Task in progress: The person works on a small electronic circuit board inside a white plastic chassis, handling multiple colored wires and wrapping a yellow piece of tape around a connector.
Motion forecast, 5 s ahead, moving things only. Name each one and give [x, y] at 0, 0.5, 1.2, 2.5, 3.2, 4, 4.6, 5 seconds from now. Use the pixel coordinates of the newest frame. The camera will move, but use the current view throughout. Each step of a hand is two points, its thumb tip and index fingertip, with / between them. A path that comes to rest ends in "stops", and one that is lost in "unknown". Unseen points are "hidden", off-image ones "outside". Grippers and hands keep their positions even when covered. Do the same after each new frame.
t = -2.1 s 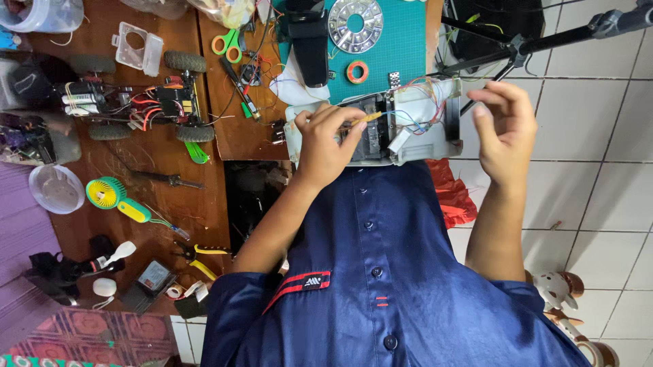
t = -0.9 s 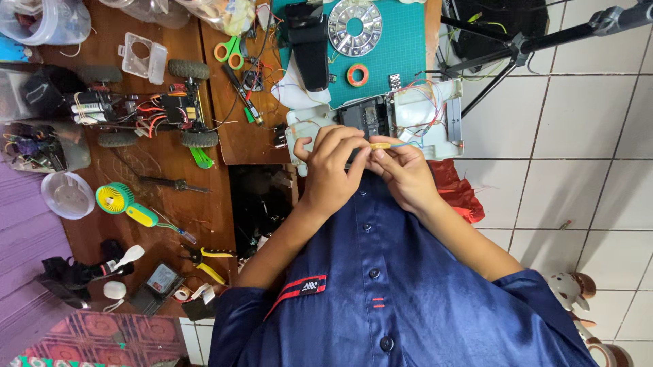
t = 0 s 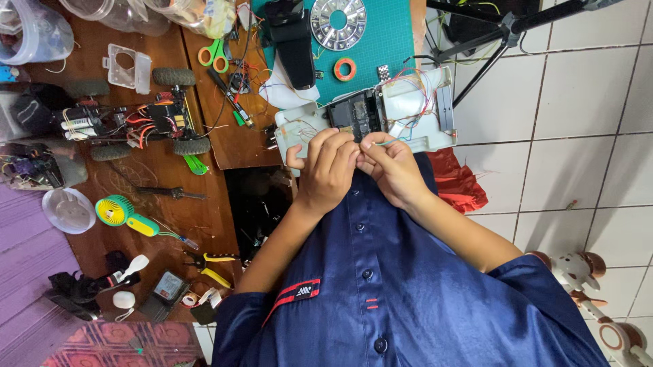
bundle of colored wires: [387, 143] [381, 143] [378, 143] [374, 138] [383, 140] stops
left hand: [355, 150]/[354, 144] [353, 150]/[350, 149] [349, 149]/[346, 145] [345, 142]/[340, 139] [358, 152]/[358, 147] [359, 140]/[363, 146] [365, 149]/[363, 152] [352, 132]/[367, 153]
right hand: [369, 144]/[365, 143] [367, 150]/[363, 138] [363, 153]/[362, 140] [370, 149]/[366, 135] [371, 150]/[368, 152] [376, 151]/[378, 152] [378, 149]/[377, 150] [380, 152]/[381, 145]

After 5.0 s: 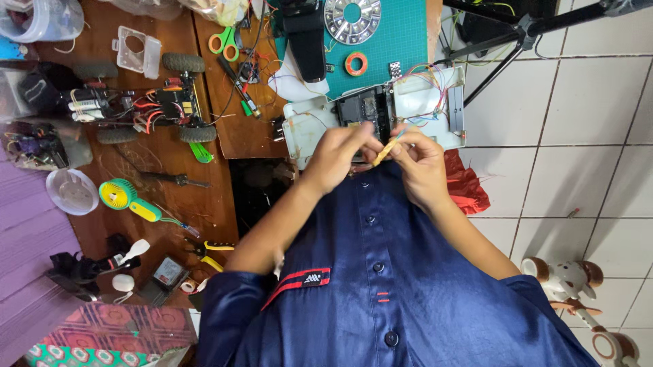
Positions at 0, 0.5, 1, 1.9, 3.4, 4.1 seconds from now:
piece of yellow tape: [385, 153] [383, 159] [374, 155] [388, 149] [381, 146] [382, 140]
left hand: [368, 125]/[381, 148] [386, 147]/[387, 167] [384, 143]/[381, 149] [376, 152]/[373, 149] [369, 149]/[369, 147] [372, 139]/[372, 134]
right hand: [393, 148]/[394, 141] [389, 152]/[395, 138] [396, 155]/[393, 138] [406, 144]/[399, 146] [399, 138]/[396, 142] [384, 146]/[383, 131]

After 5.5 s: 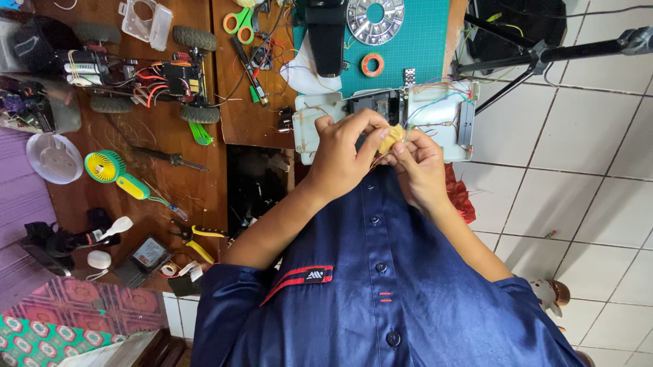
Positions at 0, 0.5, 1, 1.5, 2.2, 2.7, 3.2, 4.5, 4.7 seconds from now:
piece of yellow tape: [392, 139] [390, 134] [395, 128] [395, 128] [393, 126] [413, 134] [416, 141] [406, 128] [410, 129]
bundle of colored wires: [409, 128] [406, 126] [413, 125] [413, 124] [412, 120] [426, 122] [417, 123] [410, 113] [415, 116]
left hand: [384, 132]/[383, 129] [383, 122]/[383, 121] [388, 130]/[389, 104] [389, 131]/[384, 129] [383, 136]/[384, 123] [402, 157]/[402, 144] [409, 165]/[404, 150] [394, 145]/[391, 146] [397, 142]/[393, 146]
right hand: [397, 145]/[396, 140] [410, 139]/[391, 132] [393, 139]/[391, 132] [393, 138]/[393, 133] [408, 134]/[403, 117] [409, 143]/[409, 146] [425, 142]/[413, 149] [401, 151]/[407, 141] [401, 152]/[407, 144]

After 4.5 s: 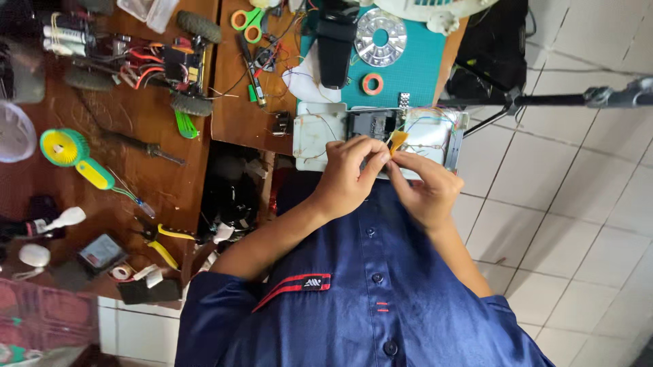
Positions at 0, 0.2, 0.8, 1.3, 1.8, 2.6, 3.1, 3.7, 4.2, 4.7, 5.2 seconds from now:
piece of yellow tape: [398, 141] [403, 141] [408, 146] [405, 142] [408, 145] [406, 148] [404, 152] [404, 147] [408, 153] [406, 157] [395, 155]
bundle of colored wires: [403, 127] [408, 130] [411, 134] [409, 130] [410, 132] [409, 136] [411, 139] [409, 135] [410, 141] [413, 144] [408, 140]
left hand: [387, 155]/[384, 156] [391, 152]/[386, 156] [397, 157]/[392, 159] [394, 157]/[392, 158] [398, 160]/[392, 161] [395, 166]/[394, 164] [391, 160]/[388, 159] [399, 167]/[395, 165] [399, 173]/[394, 169] [396, 178]/[394, 173] [390, 164]/[387, 164]
right hand: [390, 162]/[398, 153] [392, 162]/[399, 154] [401, 161]/[410, 160] [402, 161]/[408, 157] [401, 160]/[410, 161] [395, 166]/[406, 165] [406, 161]/[413, 162] [401, 168]/[401, 167] [402, 171]/[404, 171] [398, 173]/[405, 173] [401, 164]/[408, 166]

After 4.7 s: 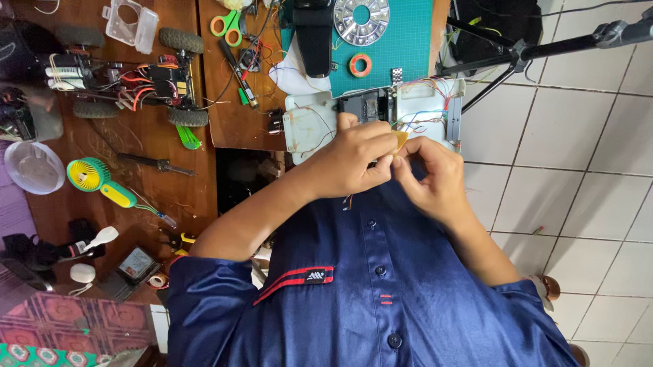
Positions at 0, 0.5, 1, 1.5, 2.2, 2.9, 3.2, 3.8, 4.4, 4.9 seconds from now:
piece of yellow tape: [400, 140] [389, 138] [395, 135] [393, 133] [391, 130] [408, 137] [404, 134] [405, 146] [407, 154] [401, 164]
bundle of colored wires: [406, 125] [402, 121] [403, 121] [400, 119] [399, 118] [407, 120] [411, 117] [413, 125] [409, 133] [409, 140]
left hand: [390, 163]/[388, 158] [383, 149]/[379, 150] [390, 151]/[386, 151] [385, 143]/[379, 148] [389, 146]/[382, 140] [398, 135]/[387, 142] [391, 134]/[385, 140] [398, 142]/[392, 147] [399, 162]/[391, 157] [394, 166]/[385, 168]
right hand: [394, 157]/[402, 156] [398, 147]/[405, 149] [401, 145]/[409, 139] [401, 138]/[402, 136] [397, 138]/[406, 136] [414, 130]/[416, 139] [414, 140]/[418, 125] [417, 146]/[421, 139] [417, 150]/[419, 146] [406, 172]/[413, 168]

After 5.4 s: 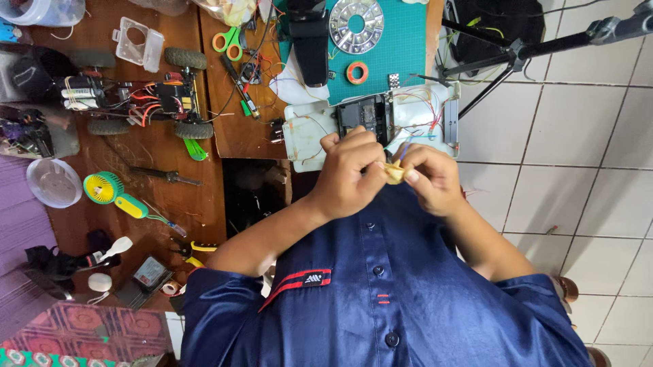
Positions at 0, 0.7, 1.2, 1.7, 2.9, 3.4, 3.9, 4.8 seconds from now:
piece of yellow tape: [394, 173] [400, 161] [409, 149] [410, 152] [407, 154] [402, 148] [410, 139] [436, 158]
bundle of colored wires: [399, 150] [394, 138] [395, 137] [402, 133] [400, 139] [396, 137] [381, 131] [361, 107]
left hand: [383, 166]/[373, 176] [384, 163]/[375, 168] [385, 158]/[381, 166] [400, 154]/[393, 150] [389, 149]/[385, 149] [397, 173]/[378, 162] [377, 158]/[371, 153] [342, 127]/[333, 125]
right hand: [403, 174]/[403, 174] [413, 153]/[416, 152] [435, 142]/[430, 143] [426, 148]/[429, 149] [436, 142]/[433, 143] [434, 135]/[427, 138] [428, 124]/[430, 125] [444, 141]/[448, 134]

